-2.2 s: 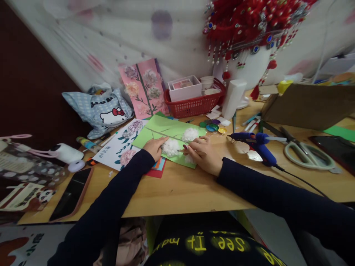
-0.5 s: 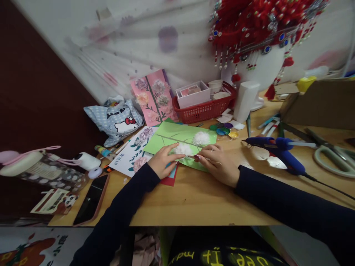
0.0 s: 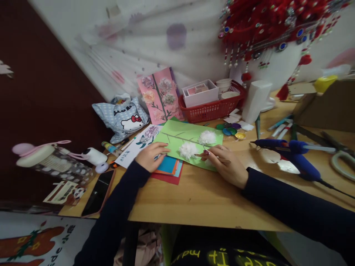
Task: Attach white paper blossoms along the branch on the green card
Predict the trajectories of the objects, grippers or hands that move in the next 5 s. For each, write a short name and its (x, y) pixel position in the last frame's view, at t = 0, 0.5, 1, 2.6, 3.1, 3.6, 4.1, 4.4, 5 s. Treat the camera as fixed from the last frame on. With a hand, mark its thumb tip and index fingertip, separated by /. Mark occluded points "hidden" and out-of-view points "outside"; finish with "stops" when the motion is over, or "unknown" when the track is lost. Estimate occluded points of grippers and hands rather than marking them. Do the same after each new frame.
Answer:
thin wooden stick: (214, 157) (218, 155) (268, 207) (239, 169) (223, 167) (226, 165) (228, 163) (228, 163) (223, 160)
small stack of white tissue squares: hidden hidden hidden hidden (146, 158) (146, 158) (143, 152) (141, 154) (137, 145)
left hand: (162, 153)/(168, 152) (142, 143)/(144, 144) (206, 122)/(209, 123) (138, 153)/(138, 155) (142, 153)/(144, 152) (142, 155)/(143, 157) (138, 152)/(140, 153) (135, 149)/(137, 149) (138, 144)/(136, 144)
right hand: (206, 152)/(204, 161) (208, 151)/(205, 161) (249, 199)/(234, 192) (231, 164)/(223, 164) (219, 165)/(208, 162) (221, 163)/(211, 161) (223, 162)/(211, 159) (224, 162)/(211, 160) (217, 160)/(206, 159)

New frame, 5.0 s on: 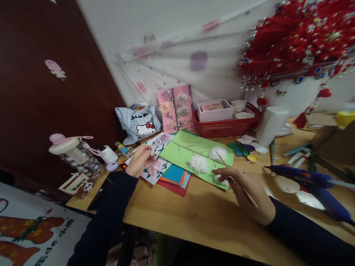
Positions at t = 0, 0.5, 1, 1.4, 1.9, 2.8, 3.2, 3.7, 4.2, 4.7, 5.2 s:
thin wooden stick: (236, 180) (216, 179) (231, 182) (241, 182) (235, 187) (239, 185) (238, 185) (237, 185) (237, 186) (236, 186) (238, 183)
small stack of white tissue squares: (152, 151) (195, 179) (159, 163) (159, 166) stops
white tissue square: hidden (202, 178) (213, 177) (220, 181) (218, 192) (222, 185) (224, 180) (222, 180) (222, 178) stops
left hand: (153, 150)/(151, 149) (197, 171)/(195, 171) (170, 158)/(170, 156) (220, 174)/(212, 175) (227, 186)/(212, 186) (220, 181)/(220, 181) (217, 182)/(223, 180) (216, 183)/(220, 182) (215, 182)/(219, 184) (216, 183)/(219, 185) (211, 178)/(212, 180)
right hand: (230, 179)/(218, 175) (204, 175)/(203, 190) (216, 176)/(214, 188) (224, 178)/(224, 187) (222, 194)/(224, 199) (228, 185)/(222, 194) (227, 185)/(217, 188) (226, 185)/(218, 189) (226, 184)/(218, 189) (225, 185)/(218, 190) (226, 181)/(221, 188)

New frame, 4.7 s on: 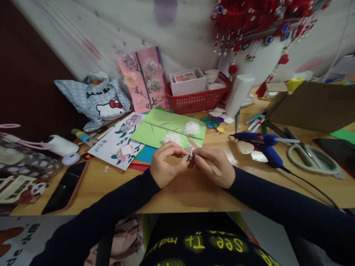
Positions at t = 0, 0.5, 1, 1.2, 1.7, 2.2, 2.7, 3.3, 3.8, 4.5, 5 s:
thin wooden stick: (204, 157) (205, 153) (204, 155) (203, 154) (205, 153) (199, 156) (206, 152) (204, 157) (206, 154) (201, 166) (204, 144)
white tissue square: (190, 151) (188, 150) (187, 149) (189, 152) (189, 151) (177, 181) stops
white tissue square: hidden hidden hidden hidden (179, 145) (177, 143) (189, 156) (189, 158) (190, 152) (186, 172) (188, 172)
white tissue square: hidden hidden hidden hidden (178, 144) (175, 142) (188, 156) (188, 158) (185, 153) (161, 134) (174, 139)
left hand: (186, 156)/(188, 158) (181, 153)/(181, 154) (183, 148)/(183, 149) (185, 151)/(186, 152) (175, 141)/(172, 143) (173, 140)/(165, 139) (190, 160)/(173, 150) (193, 171)/(178, 157) (182, 149)/(180, 153) (156, 132)/(155, 135) (171, 137)/(169, 139)
right hand: (194, 157)/(188, 163) (195, 153)/(190, 161) (195, 155)/(188, 158) (192, 156)/(188, 159) (195, 154)/(193, 160) (188, 165)/(189, 167) (194, 159)/(196, 164) (194, 161)/(192, 167) (196, 158)/(193, 163) (195, 173)/(192, 172) (205, 131)/(189, 143)

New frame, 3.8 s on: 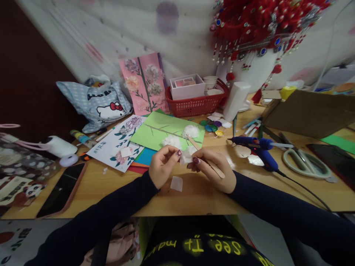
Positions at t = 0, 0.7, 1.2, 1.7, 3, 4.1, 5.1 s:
thin wooden stick: (205, 157) (200, 169) (203, 147) (187, 144) (185, 137) (214, 140) (199, 148)
green card with branch and blossoms: (168, 134) (168, 134) (168, 134) (168, 134) (162, 133) (174, 144) (173, 143)
white tissue square: (189, 155) (185, 175) (187, 175) (187, 175) (187, 175) (187, 175) (182, 147)
white tissue square: (184, 156) (161, 136) (173, 142) (172, 141) (170, 139) (185, 151) hidden
left hand: (182, 152)/(180, 156) (157, 134)/(155, 137) (170, 140)/(169, 142) (165, 139)/(168, 137) (166, 152)/(168, 140) (183, 167)/(180, 168) (177, 150)/(175, 142)
right hand: (195, 160)/(192, 166) (194, 176)/(191, 175) (204, 135)/(188, 146) (183, 131)/(179, 147) (179, 125)/(179, 140) (221, 118)/(202, 139) (197, 135)/(191, 149)

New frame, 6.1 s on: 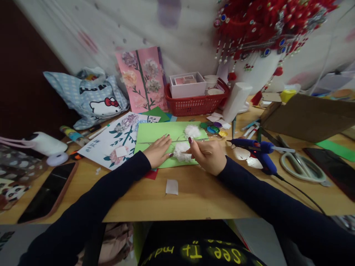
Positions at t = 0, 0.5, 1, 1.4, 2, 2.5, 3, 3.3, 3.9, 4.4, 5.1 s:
thin wooden stick: (197, 153) (192, 154) (195, 150) (211, 141) (202, 154) (206, 149) (205, 150) (204, 149) (207, 148) (204, 154) (200, 155)
white tissue square: (172, 187) (172, 187) (172, 187) (172, 187) (172, 187) (172, 187) (172, 187) (172, 187) (185, 156) (186, 147) (182, 147)
left hand: (170, 154)/(171, 141) (171, 154)/(172, 142) (170, 154)/(171, 142) (169, 154)/(172, 142) (170, 179)/(169, 178) (170, 171)/(168, 174) (166, 163)/(169, 165) (173, 177)/(171, 174) (183, 154)/(183, 157) (181, 151)/(182, 153) (177, 157)/(173, 141)
right hand: (190, 143)/(188, 155) (183, 143)/(186, 156) (192, 137)/(188, 152) (210, 130)/(201, 143) (193, 149)/(198, 159) (202, 141)/(201, 154) (196, 144)/(196, 155) (197, 141)/(195, 153) (204, 139)/(197, 150) (198, 148)/(199, 159) (194, 151)/(197, 161)

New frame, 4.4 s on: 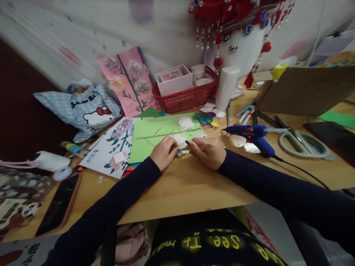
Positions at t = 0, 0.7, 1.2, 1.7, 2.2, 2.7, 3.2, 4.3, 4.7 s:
thin wooden stick: (196, 148) (193, 149) (190, 152) (197, 144) (195, 150) (192, 149) (194, 146) (194, 163) (199, 161)
left hand: (176, 148)/(177, 149) (173, 154)/(168, 139) (169, 153)/(168, 139) (169, 153)/(167, 139) unknown
right hand: (189, 142)/(193, 153) (186, 146)/(191, 156) (183, 151)/(191, 158) (191, 138)/(190, 148) (185, 146)/(190, 154) (182, 147)/(188, 155) (187, 142)/(190, 152) (184, 163)/(185, 162) (188, 159)/(188, 161)

